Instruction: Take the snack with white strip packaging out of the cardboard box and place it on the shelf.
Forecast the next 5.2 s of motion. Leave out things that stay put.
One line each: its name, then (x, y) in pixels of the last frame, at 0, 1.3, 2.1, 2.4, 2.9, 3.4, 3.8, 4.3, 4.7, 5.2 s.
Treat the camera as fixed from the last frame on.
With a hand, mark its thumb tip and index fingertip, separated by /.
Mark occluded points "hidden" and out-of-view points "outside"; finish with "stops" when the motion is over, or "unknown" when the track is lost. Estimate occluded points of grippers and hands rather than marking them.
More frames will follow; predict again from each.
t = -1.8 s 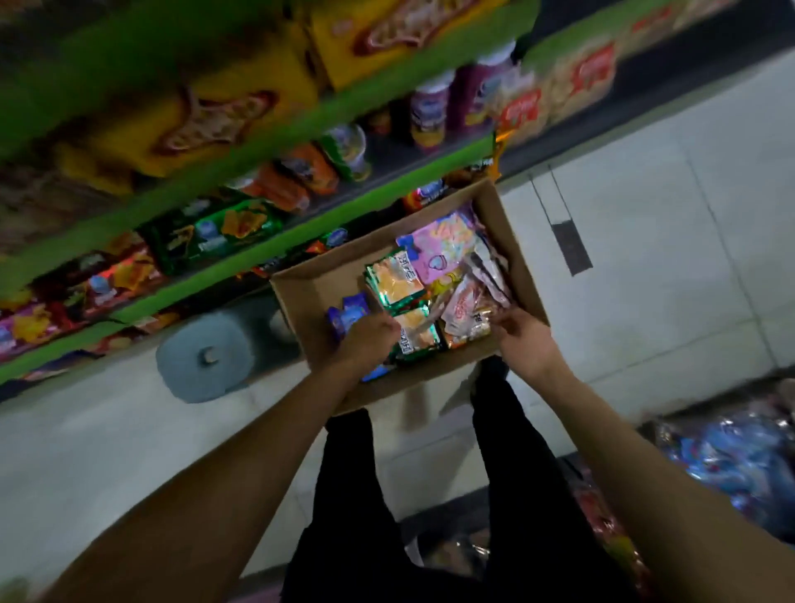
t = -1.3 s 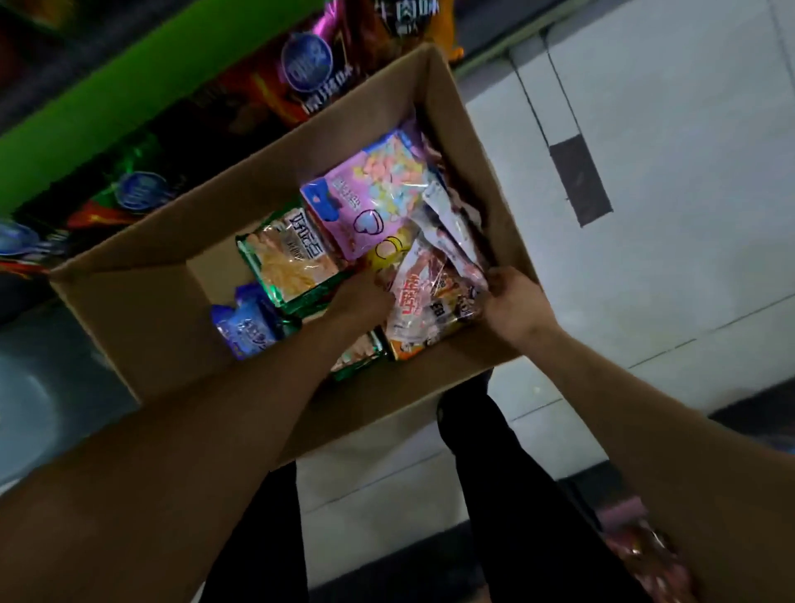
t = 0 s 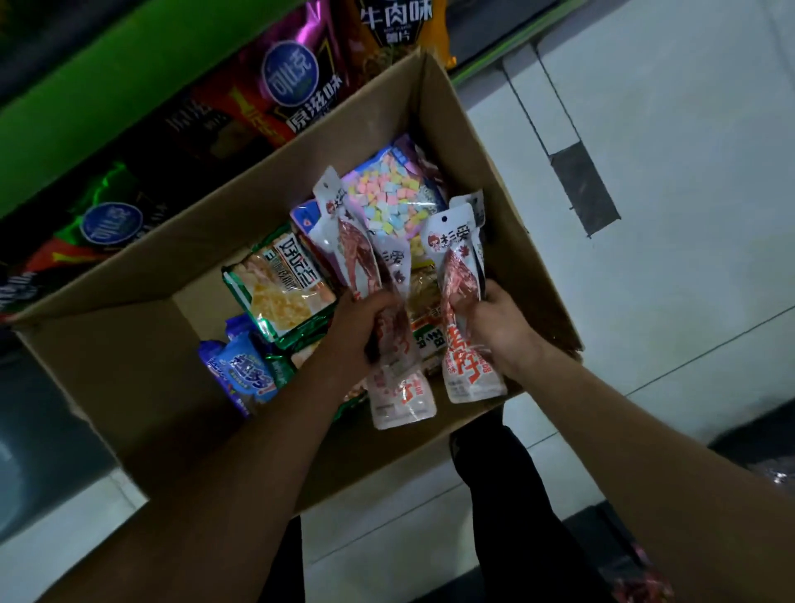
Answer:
left hand: (403, 301)/(399, 288) (383, 280)/(381, 273) (378, 282)/(370, 267) (421, 305)/(397, 267) unknown
right hand: (448, 299)/(447, 286) (473, 258)/(479, 256) (426, 263)/(428, 236) (435, 328)/(408, 303) unknown

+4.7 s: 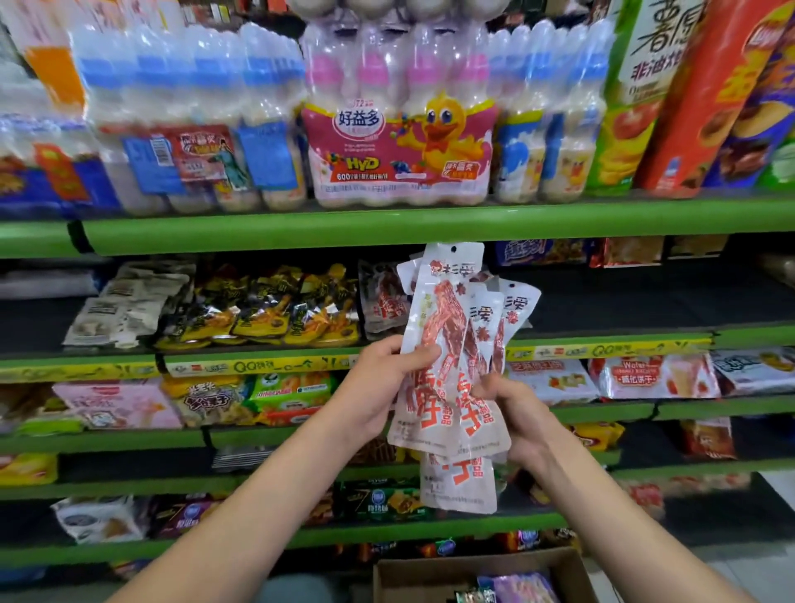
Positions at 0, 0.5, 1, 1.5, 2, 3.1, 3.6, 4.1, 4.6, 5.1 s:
white strip snack packet: (437, 346) (463, 354) (450, 347) (431, 358) (436, 357) (401, 290) (415, 286) stops
white strip snack packet: (479, 375) (492, 385) (489, 387) (501, 370) (495, 370) (527, 363) (508, 357) (483, 359) (460, 369) (457, 374)
white strip snack packet: hidden hidden (477, 492) (483, 481) (477, 483) (503, 464) (488, 459) (487, 468) (512, 399) (517, 400)
left hand: (441, 351)/(444, 347) (460, 357)/(458, 344) (444, 355)/(443, 343) (413, 360)/(417, 356) (415, 358)/(420, 355) (392, 287)/(388, 283) (459, 314)/(459, 320) (473, 372)/(462, 363) (461, 371)/(447, 367) (455, 376)/(444, 366)
right hand: (460, 404)/(434, 381) (475, 355)/(445, 361) (469, 389)/(446, 367) (490, 380)/(479, 380) (483, 381)/(469, 375) (517, 371)/(505, 364) (493, 368)/(485, 361) (481, 361)/(470, 360) (489, 372)/(478, 369) (499, 371)/(490, 368)

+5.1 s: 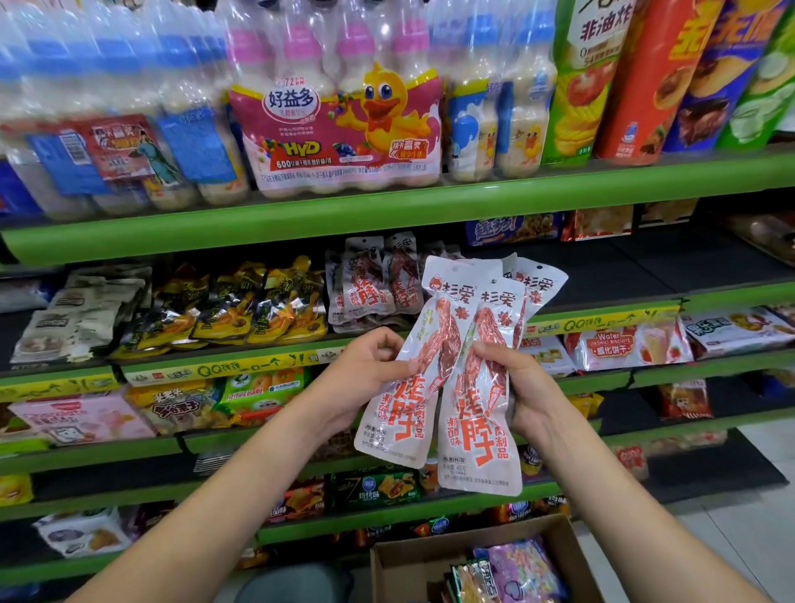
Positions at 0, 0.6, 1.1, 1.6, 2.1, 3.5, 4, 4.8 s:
white strip snack packet: (420, 364) (421, 364) (395, 273) (402, 277) (400, 275) (403, 274) (403, 274) hidden
white strip snack packet: (483, 385) (484, 385) (500, 386) (531, 389) (521, 391) (483, 380) (465, 332) (437, 275)
white strip snack packet: hidden hidden hidden hidden hidden hidden (502, 374) (550, 365)
white strip snack packet: hidden hidden hidden hidden hidden hidden (543, 339) (599, 335)
left hand: (420, 365)/(408, 357) (418, 367)/(412, 358) (384, 276)/(379, 263) (391, 270)/(390, 260) (412, 284)/(396, 265) (481, 388)/(468, 371) (462, 323)/(456, 314) (424, 252)/(416, 253)
right hand: (464, 357)/(456, 354) (461, 360)/(452, 353) (483, 357)/(474, 355) (518, 356)/(510, 355) (505, 357)/(497, 357) (473, 357)/(461, 356) (489, 355)/(479, 349) (541, 360)/(526, 356)

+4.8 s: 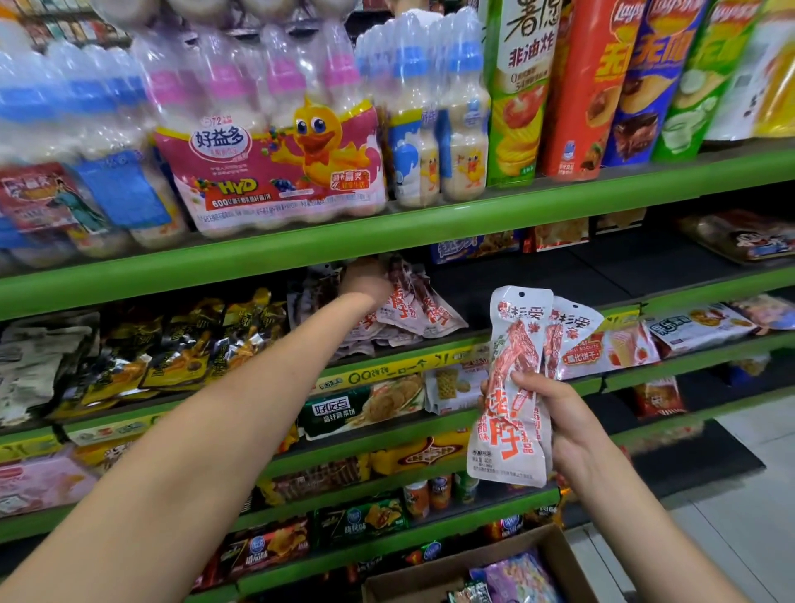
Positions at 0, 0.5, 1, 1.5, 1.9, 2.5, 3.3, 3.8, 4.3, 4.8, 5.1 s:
white strip snack packet: (400, 298) (410, 307) (359, 305) hidden hidden hidden hidden hidden hidden hidden hidden
white strip snack packet: (514, 385) (488, 376) (415, 377) (355, 371) (351, 371) (343, 379) (328, 302) (341, 305) (321, 309) stops
white strip snack packet: hidden hidden hidden (411, 372) (410, 371) (400, 373) (417, 375) (427, 375) (408, 371) (370, 369) (369, 367)
white strip snack packet: (559, 351) (531, 343) (467, 345) (451, 351) (448, 346) (444, 346) (466, 354) (477, 352) (459, 354) (437, 370) (436, 369)
left hand: (385, 276)/(378, 277) (408, 286)/(409, 287) (431, 403)/(422, 378) (360, 372)/(361, 374) (347, 380)/(356, 367) (344, 381)/(349, 371) (324, 276)/(330, 278) (324, 283)/(324, 291) (414, 376)/(417, 362) (362, 367)/(371, 359) (356, 366)/(366, 358)
right hand: (505, 381)/(491, 377) (477, 376)/(466, 372) (417, 375)/(402, 378) (408, 393)/(395, 390) (407, 389)/(393, 387) (402, 361)/(379, 370) (423, 370)/(407, 375) (433, 371)/(416, 376) (422, 358)/(402, 369) (433, 352)/(417, 362) (446, 343)/(417, 376)

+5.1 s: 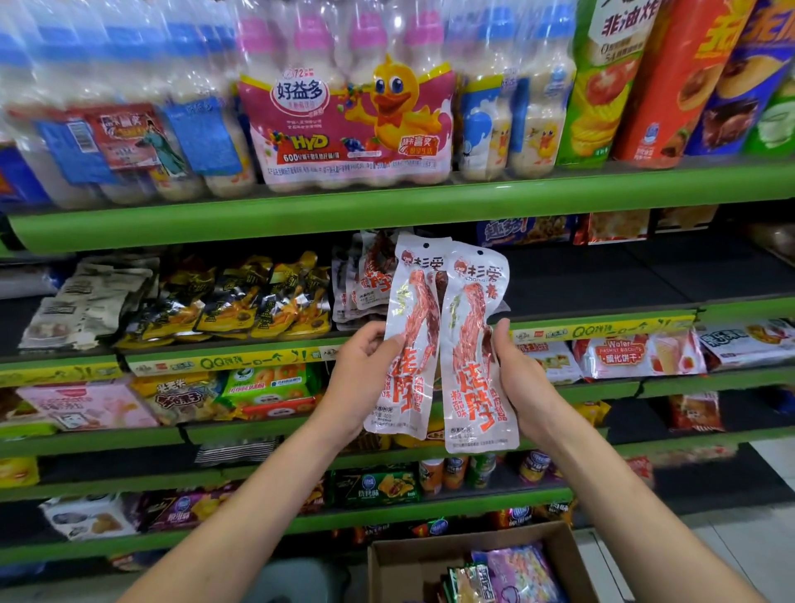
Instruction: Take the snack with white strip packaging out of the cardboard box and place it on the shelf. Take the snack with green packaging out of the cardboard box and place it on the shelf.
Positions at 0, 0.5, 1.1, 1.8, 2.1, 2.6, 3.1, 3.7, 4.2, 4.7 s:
white strip snack packet: (411, 336) (407, 339) (398, 340) (425, 283) (422, 283) (432, 289) (420, 275) (420, 275) hidden hidden
white strip snack packet: (475, 348) (476, 350) (493, 345) (472, 273) (459, 274) (459, 273) (466, 273) (472, 278) hidden hidden
left hand: (400, 333)/(411, 326) (399, 333)/(410, 329) (418, 359)/(385, 302) (432, 240)/(418, 241) (428, 248)/(420, 245) (448, 263)/(429, 250) (422, 289)/(426, 286) (435, 481)/(444, 482) (475, 596)/(480, 593) outside
right hand: (492, 321)/(456, 352) (504, 317)/(458, 338) (476, 367)/(467, 347) (455, 254)/(462, 247) (456, 257)/(465, 276) (457, 274)/(461, 266) (478, 287)/(478, 265) (493, 480)/(486, 470) outside outside

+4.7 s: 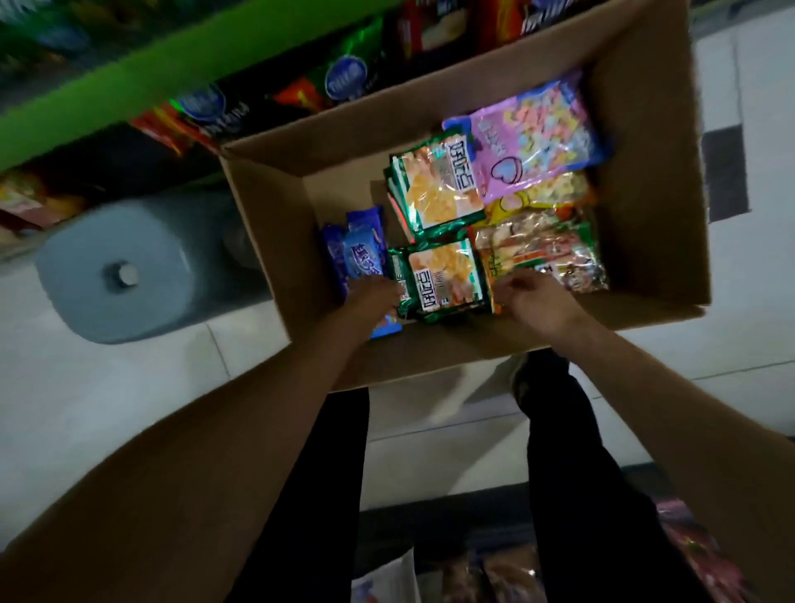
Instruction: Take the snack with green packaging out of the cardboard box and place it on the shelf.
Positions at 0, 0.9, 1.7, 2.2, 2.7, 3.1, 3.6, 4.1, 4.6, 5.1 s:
stack of green cracker packets: (443, 276) (445, 274) (440, 284) (440, 284) (434, 302) (499, 289) hidden hidden hidden hidden
left hand: (399, 290)/(405, 292) (446, 282)/(411, 267) (397, 250)/(429, 269) (408, 257)/(439, 271) (396, 265)/(434, 286) (427, 181)/(500, 236) unknown
right hand: (495, 288)/(490, 297) (463, 274)/(462, 273) (460, 243)/(443, 264) (467, 241)/(444, 262) (472, 247)/(440, 273) (692, 163)/(539, 233) unknown

